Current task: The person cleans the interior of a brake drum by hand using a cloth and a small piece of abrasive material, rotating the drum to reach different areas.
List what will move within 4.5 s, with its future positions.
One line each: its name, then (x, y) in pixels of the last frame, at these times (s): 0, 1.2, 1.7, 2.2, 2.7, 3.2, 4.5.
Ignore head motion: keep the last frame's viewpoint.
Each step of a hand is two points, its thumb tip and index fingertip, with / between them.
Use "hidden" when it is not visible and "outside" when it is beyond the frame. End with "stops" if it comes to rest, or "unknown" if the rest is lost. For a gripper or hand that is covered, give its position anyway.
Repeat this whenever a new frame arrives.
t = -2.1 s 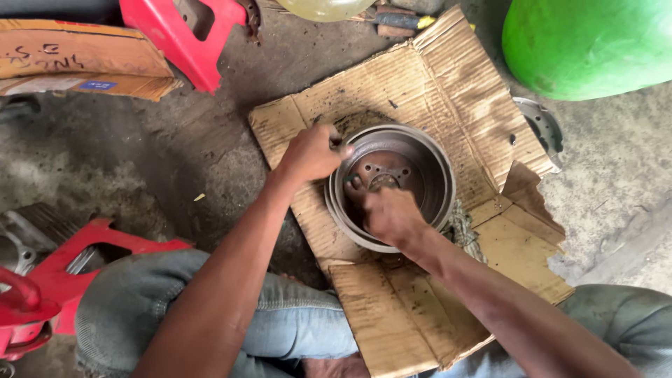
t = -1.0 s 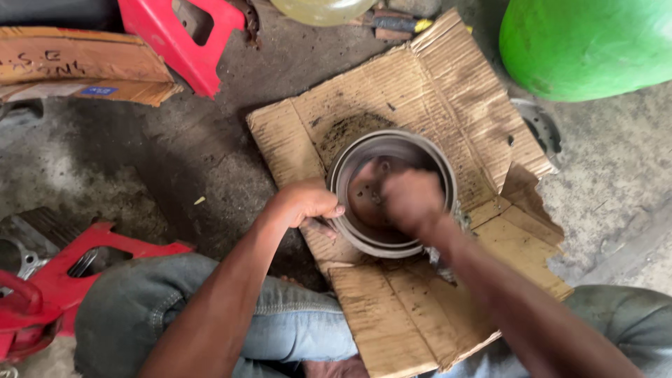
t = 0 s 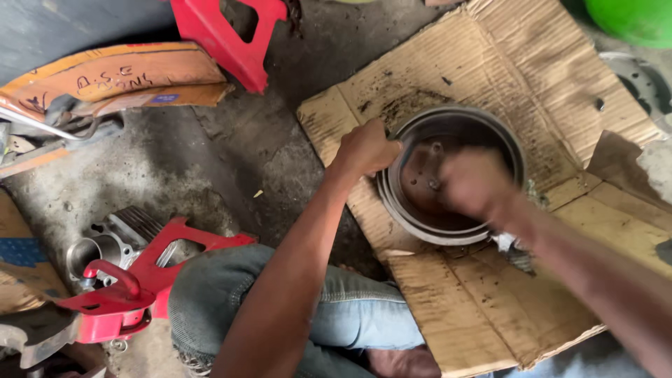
round metal brake drum: (450, 175) (446, 173) (441, 178) (440, 177) (439, 180) (433, 176) (417, 165)
small piece of abrasive paper: hidden hidden (405, 181) (402, 186) (403, 183) (395, 185) (416, 129)
left hand: (399, 146)/(375, 124) (388, 151)/(384, 149) (396, 157)/(380, 123) (401, 141)/(386, 138) (399, 144)/(381, 136) (391, 140)/(377, 125) (362, 136)/(358, 135)
right hand: (445, 200)/(442, 197) (458, 185)/(461, 194) (434, 185)/(431, 200) (433, 191)/(437, 203) (429, 191)/(430, 198) (416, 190)/(433, 208) (427, 169)/(425, 170)

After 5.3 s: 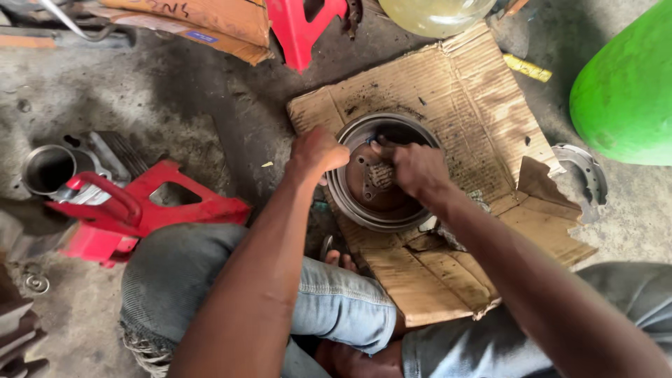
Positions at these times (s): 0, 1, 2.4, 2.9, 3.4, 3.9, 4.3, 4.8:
small piece of abrasive paper: (381, 141) hidden (388, 156) (391, 152) (382, 151) (371, 156) (363, 153) (375, 158)
left hand: (337, 156)/(332, 156) (335, 157)/(328, 163) (347, 140)/(344, 120) (377, 157)/(381, 147) (369, 153)/(373, 140) (357, 168)/(359, 166) (355, 128)/(346, 117) (357, 124)/(343, 126)
right hand: (392, 163)/(392, 170) (366, 164)/(370, 178) (400, 176)/(387, 157) (409, 144)/(395, 139) (395, 157)/(393, 149) (392, 178)/(369, 151) (370, 185)/(345, 157) (392, 172)/(369, 149)

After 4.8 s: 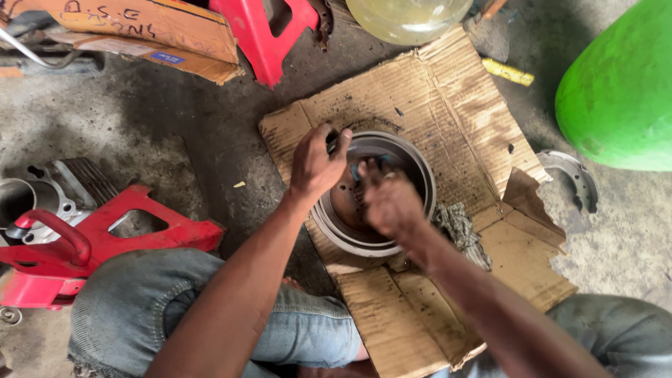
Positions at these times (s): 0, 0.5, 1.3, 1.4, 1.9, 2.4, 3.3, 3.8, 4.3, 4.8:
small piece of abrasive paper: (368, 167) (356, 170) (348, 181) (339, 191) (374, 171) (355, 175) hidden hidden hidden (375, 157)
right hand: (387, 180)/(361, 158) (361, 213)/(354, 200) (364, 196)/(347, 172) (360, 211)/(348, 200) (369, 184)/(370, 167) (370, 202)/(347, 175) (370, 205)/(352, 179) (384, 185)/(361, 162) (382, 187)/(351, 162) (382, 182)/(370, 164)

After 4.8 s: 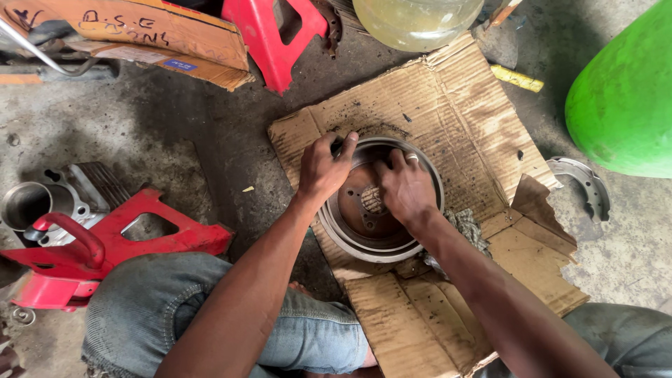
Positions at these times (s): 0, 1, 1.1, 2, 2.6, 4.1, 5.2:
round metal brake drum: (380, 198) (383, 195) (386, 196) (396, 198) stops
small piece of abrasive paper: (383, 161) (393, 170) (402, 161) (366, 186) (370, 185) (386, 220) (396, 225)
left hand: (355, 134)/(341, 143) (358, 136)/(339, 149) (347, 145)/(342, 168) (369, 143)/(342, 144) (373, 146)/(345, 145) (371, 148)/(348, 152) (372, 146)/(347, 146)
right hand: (390, 186)/(378, 168) (374, 180)/(381, 159) (389, 169)/(387, 156) (369, 186)/(367, 181) (373, 194)/(369, 183) (377, 228)/(379, 228) (389, 227)/(385, 222)

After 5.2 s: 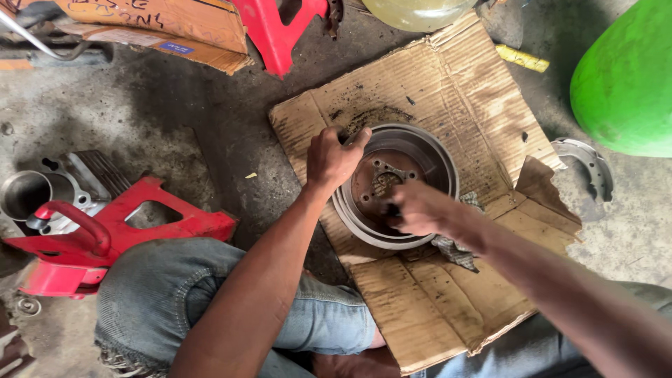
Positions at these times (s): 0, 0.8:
right hand: (384, 213)/(380, 208) (397, 223)/(401, 214)

